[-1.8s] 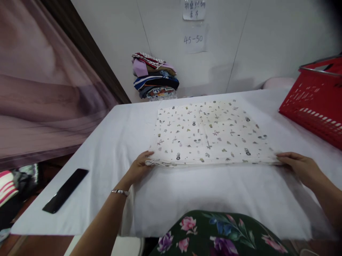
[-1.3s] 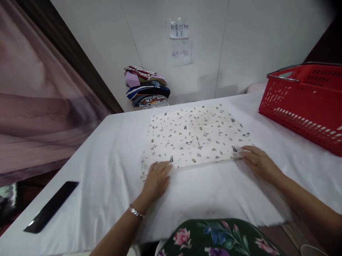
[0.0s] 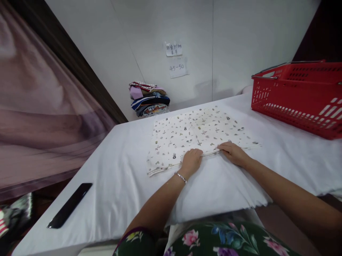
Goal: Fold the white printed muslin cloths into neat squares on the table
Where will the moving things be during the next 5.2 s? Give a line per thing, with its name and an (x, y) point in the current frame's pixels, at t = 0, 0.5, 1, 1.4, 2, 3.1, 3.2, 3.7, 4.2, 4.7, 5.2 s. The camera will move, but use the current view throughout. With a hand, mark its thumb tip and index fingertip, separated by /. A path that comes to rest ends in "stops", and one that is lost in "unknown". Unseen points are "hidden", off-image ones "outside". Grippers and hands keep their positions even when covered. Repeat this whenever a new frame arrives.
left hand: (200, 157)/(202, 155) (198, 155)/(201, 155) (209, 152)/(209, 154) (212, 154)/(213, 156) (211, 154)/(213, 155) (206, 156)/(210, 155) (206, 156)/(210, 156) (209, 155)/(209, 156) (209, 155)/(210, 156) stops
right hand: (222, 150)/(216, 149) (221, 148)/(216, 148) (220, 148)/(216, 148) (221, 151)/(215, 150) (223, 151)/(216, 150) (224, 151)/(217, 151) (223, 151)/(217, 151) (223, 153)/(217, 151) (223, 152)/(217, 151) (254, 142)/(250, 141) (256, 140)/(261, 143)

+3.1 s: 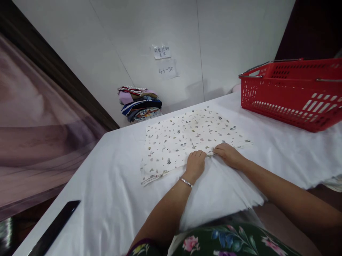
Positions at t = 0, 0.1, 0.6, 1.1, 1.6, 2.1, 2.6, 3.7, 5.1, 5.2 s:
left hand: (202, 158)/(205, 157) (201, 158)/(205, 158) (204, 158)/(205, 159) (205, 157)/(205, 158) (205, 158)/(207, 157) (205, 158)/(207, 158) (205, 158)/(208, 158) (214, 163)/(215, 163) (177, 172)/(182, 168) (179, 172)/(183, 170)
right hand: (218, 152)/(212, 153) (218, 152)/(212, 153) (217, 154)/(212, 153) (218, 153)/(212, 152) (247, 140)/(242, 140) (249, 138)/(253, 141) (247, 138)/(255, 142) unknown

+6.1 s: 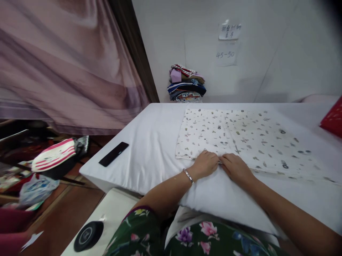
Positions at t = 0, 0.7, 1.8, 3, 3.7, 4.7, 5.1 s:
white printed muslin cloth: (235, 135) (233, 136) (232, 136) (230, 134) (229, 133) (224, 130) (224, 130)
left hand: (217, 163)/(216, 163) (206, 162)/(207, 162) (187, 160)/(190, 162) (171, 157)/(176, 152) (173, 159)/(172, 159) (174, 155)/(174, 155) (175, 155)/(174, 154)
right hand: (222, 163)/(219, 160) (211, 162)/(210, 162) (202, 161)/(199, 161) (191, 160)/(189, 158) (188, 159)/(189, 161) (179, 153)/(179, 156) (177, 155)/(179, 159)

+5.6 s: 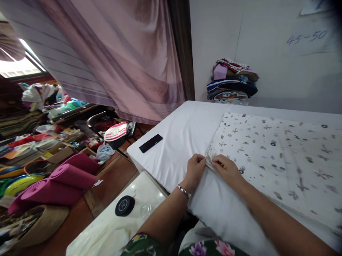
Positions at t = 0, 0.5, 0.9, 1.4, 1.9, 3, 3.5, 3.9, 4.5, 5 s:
white printed muslin cloth: (291, 151) (290, 151) (290, 152) (290, 152) (289, 152) (289, 152) (290, 152) (295, 155) (303, 161) (303, 161)
left hand: (205, 161)/(206, 161) (205, 162)/(206, 161) (205, 162)/(205, 162) (204, 163)/(205, 163) (205, 160)/(205, 162) (205, 161)/(203, 157) (204, 163)/(203, 157) (200, 163)/(204, 157) (209, 166)/(212, 165) (216, 170)/(216, 170)
right hand: (213, 162)/(213, 166) (209, 164)/(211, 166) (210, 163)/(211, 166) (211, 164)/(211, 166) (209, 166)/(210, 167) (209, 165)/(210, 168) (209, 169)/(205, 167) (245, 186)/(237, 182) (258, 194)/(249, 189) (243, 181)/(241, 184)

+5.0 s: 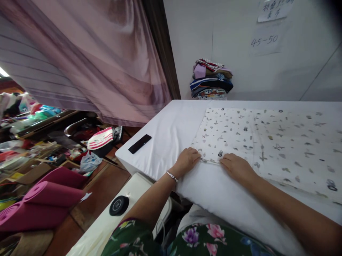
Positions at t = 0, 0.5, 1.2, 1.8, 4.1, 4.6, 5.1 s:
right hand: (223, 162)/(222, 166) (223, 162)/(221, 165) (223, 161)/(220, 162) (224, 166)/(219, 165) (203, 115)/(206, 112) (242, 118)/(246, 115) unknown

